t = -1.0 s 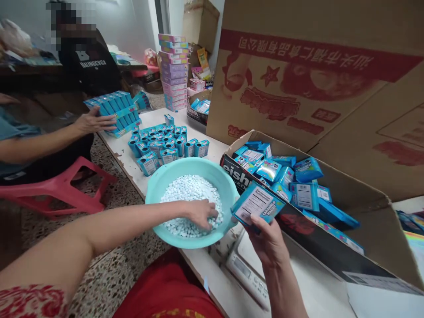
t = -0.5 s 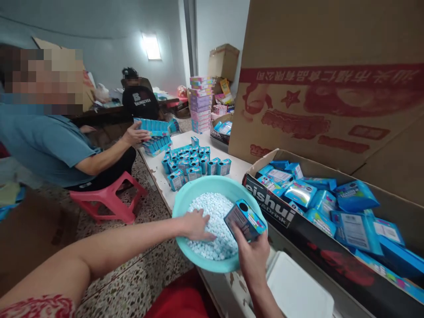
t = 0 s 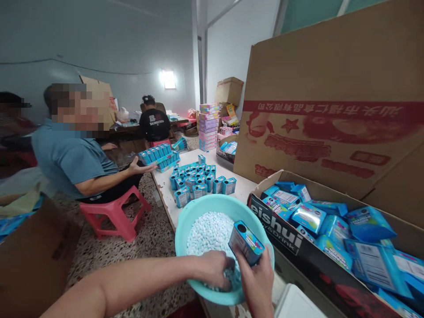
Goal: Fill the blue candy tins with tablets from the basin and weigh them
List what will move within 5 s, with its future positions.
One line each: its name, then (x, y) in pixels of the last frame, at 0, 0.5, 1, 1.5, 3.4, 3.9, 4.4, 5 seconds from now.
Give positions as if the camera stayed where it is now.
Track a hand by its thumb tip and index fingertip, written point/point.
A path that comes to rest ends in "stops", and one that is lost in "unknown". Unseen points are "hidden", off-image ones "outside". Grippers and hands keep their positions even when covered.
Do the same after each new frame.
blue candy tin: (246, 243) (249, 243) (245, 240) (233, 239) hidden hidden (227, 240) (206, 235)
handful of pale tablets: (224, 275) (207, 241) (208, 229) (208, 213) hidden hidden hidden hidden
left hand: (228, 290)/(229, 274) (220, 237)/(218, 233) (209, 213)/(212, 217) (210, 197)/(210, 204) (223, 207)/(223, 224) (218, 206)/(222, 221) (226, 236)/(226, 227) (210, 227)/(207, 224)
right hand: (237, 245)/(247, 242) (242, 240)/(250, 236) (240, 237)/(246, 234) (229, 242)/(233, 236) unknown

